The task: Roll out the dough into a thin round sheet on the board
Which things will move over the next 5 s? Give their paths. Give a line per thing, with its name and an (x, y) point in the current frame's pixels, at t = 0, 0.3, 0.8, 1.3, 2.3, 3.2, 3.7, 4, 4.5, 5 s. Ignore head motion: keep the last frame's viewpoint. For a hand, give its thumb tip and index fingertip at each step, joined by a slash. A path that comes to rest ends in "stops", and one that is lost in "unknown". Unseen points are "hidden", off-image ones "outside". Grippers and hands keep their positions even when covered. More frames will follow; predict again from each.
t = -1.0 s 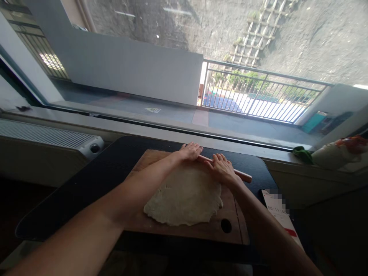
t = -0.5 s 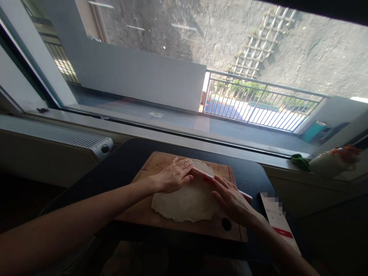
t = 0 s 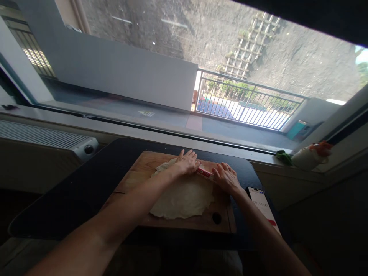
wooden rolling pin: (208, 174) (203, 186) (201, 191) (197, 204) (196, 208) (141, 188) (142, 190) (146, 183) (147, 182) (150, 176)
left hand: (201, 162)/(198, 156) (191, 176)/(191, 167) (193, 177)/(191, 176) (184, 188)/(183, 175) (180, 200)/(183, 184) (138, 184)/(138, 170) (141, 186)/(141, 172) (143, 173)/(142, 164) (144, 169)/(142, 161) (148, 162)/(145, 153)
right hand: (214, 171)/(217, 165) (206, 202)/(209, 184) (204, 214)/(204, 191) (195, 223)/(198, 196) (198, 223)/(196, 199) (162, 173)/(161, 171) (160, 176)/(161, 167) (161, 166)/(164, 159) (160, 165)/(164, 160) (163, 162)/(167, 158)

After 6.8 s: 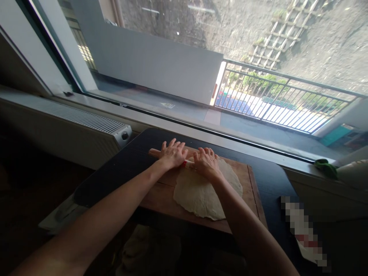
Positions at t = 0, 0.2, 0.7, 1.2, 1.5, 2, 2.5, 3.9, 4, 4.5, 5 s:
wooden rolling pin: (186, 160) (183, 162) (187, 160) (188, 158) (187, 154) (188, 155) (188, 158) (187, 161) (189, 156) (189, 159) (227, 155)
left hand: (186, 151)/(184, 145) (184, 154)/(183, 149) (188, 150)/(188, 144) (192, 150)/(191, 146) (193, 145)/(191, 142) (195, 149)/(193, 144) (195, 153)/(194, 147) (194, 159)/(196, 150) (195, 153)/(194, 145) (178, 150)/(173, 155) (213, 139)/(210, 143)
right hand: (195, 155)/(198, 151) (192, 159)/(196, 153) (206, 158)/(206, 153) (205, 153)/(205, 153) (206, 147)/(207, 146) (205, 150)/(205, 149) (204, 154)/(204, 153) (204, 159)/(205, 153) (204, 154)/(206, 150) (205, 155)/(208, 161) (248, 151)/(246, 159)

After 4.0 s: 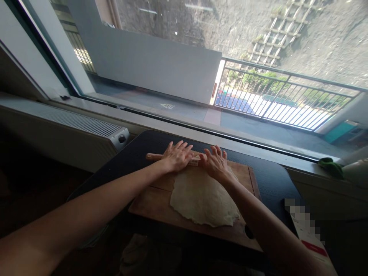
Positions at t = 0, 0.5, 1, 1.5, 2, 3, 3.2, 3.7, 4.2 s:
wooden rolling pin: (186, 159) (186, 163) (226, 157) (225, 162) (225, 162) (226, 168) (226, 170) (226, 165) (232, 159)
left hand: (192, 156)/(192, 147) (174, 154)/(170, 158) (212, 141)/(209, 145) (215, 151)/(213, 147) (215, 151)/(213, 147) (211, 163)/(211, 152) (209, 167)/(210, 156) (213, 156)/(216, 154) (214, 157)/(216, 155)
right hand: (202, 156)/(204, 152) (203, 158)/(206, 163) (248, 153)/(247, 160) (242, 166)/(240, 165) (240, 166)/(241, 162) (237, 183)/(242, 170) (239, 186)/(241, 172) (241, 173)/(238, 169) (240, 165)/(237, 170)

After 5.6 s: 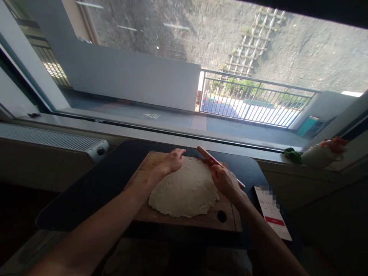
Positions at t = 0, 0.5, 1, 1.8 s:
sheet of dough: (185, 189) (184, 188) (183, 188) (179, 175)
left hand: (182, 157)/(185, 153) (163, 174)/(158, 179) unknown
right hand: (215, 172)/(215, 171) (211, 176)/(216, 175) (206, 184)/(209, 186) (198, 158)/(199, 161)

